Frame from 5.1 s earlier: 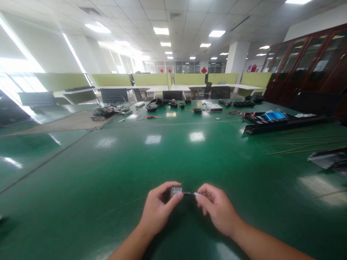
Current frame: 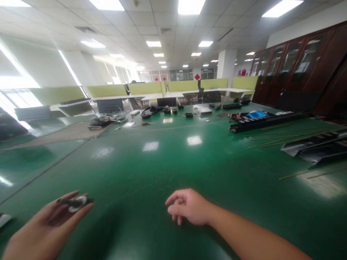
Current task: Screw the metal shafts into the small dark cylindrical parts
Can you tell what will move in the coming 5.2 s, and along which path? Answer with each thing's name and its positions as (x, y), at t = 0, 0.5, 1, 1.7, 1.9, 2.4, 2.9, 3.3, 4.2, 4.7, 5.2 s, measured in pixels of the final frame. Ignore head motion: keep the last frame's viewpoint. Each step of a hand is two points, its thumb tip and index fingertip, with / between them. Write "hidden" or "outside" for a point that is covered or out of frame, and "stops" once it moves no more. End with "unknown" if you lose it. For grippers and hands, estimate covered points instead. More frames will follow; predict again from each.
dark cylindrical part with metal shaft: hidden (169, 190) (172, 202) (173, 201) (173, 200) (174, 200) (173, 200) (173, 199) stops
right hand: (167, 213)/(166, 209) (180, 200)/(176, 189) (181, 206)/(174, 195) (182, 206)/(177, 200) (181, 205)/(176, 200) (179, 204)/(176, 202) (180, 204)/(177, 202) (180, 203)/(178, 201) (180, 201)/(180, 202) stops

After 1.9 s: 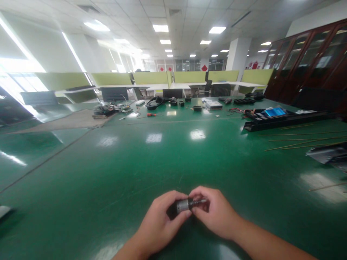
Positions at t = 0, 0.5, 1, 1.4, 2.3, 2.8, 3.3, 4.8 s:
left hand: (189, 211)/(190, 203) (188, 209)/(190, 200) (187, 209)/(189, 200) (186, 209)/(188, 199) (185, 208)/(187, 198) (184, 207)/(186, 197) stops
right hand: (194, 211)/(188, 204) (192, 209)/(188, 206) (193, 209)/(189, 207) (193, 207)/(190, 206) (193, 206)/(193, 206) (192, 205)/(193, 206) (192, 204)/(193, 206) (193, 202)/(194, 204)

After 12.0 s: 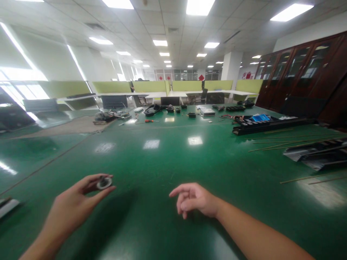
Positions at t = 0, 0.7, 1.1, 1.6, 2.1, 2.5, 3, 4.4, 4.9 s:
dark cylindrical part with metal shaft: (104, 183) (171, 189) (174, 192) stops
left hand: (125, 183)/(120, 175) (173, 195)/(177, 186) (173, 199)/(176, 188) (176, 200)/(177, 192) (175, 199)/(177, 191) (174, 198)/(177, 190) stops
right hand: (179, 209)/(171, 195) (184, 198)/(179, 181) (182, 198)/(177, 192) (180, 198)/(178, 197) (181, 197)/(179, 196) (181, 196)/(179, 196) stops

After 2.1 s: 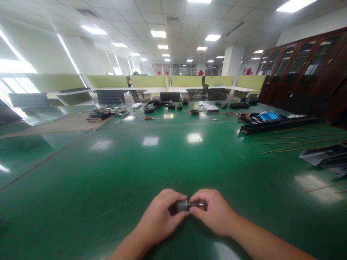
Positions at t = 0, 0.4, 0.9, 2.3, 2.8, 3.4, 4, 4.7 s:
dark cylindrical part with metal shaft: (184, 206) (184, 205) (183, 205) (182, 205) (182, 204) (181, 204) (180, 202) (177, 199)
left hand: (185, 213)/(188, 204) (184, 212)/(187, 202) (184, 212)/(186, 202) (183, 211)/(185, 201) (183, 211)/(185, 200) (183, 211)/(184, 200) (181, 208)/(183, 199) (178, 205)/(180, 196)
right hand: (192, 210)/(189, 209) (192, 210)/(189, 209) (193, 209)/(190, 209) (193, 208)/(192, 209) (194, 207)/(192, 209) (194, 207)/(193, 209) (195, 206)/(193, 207) (196, 204)/(195, 204)

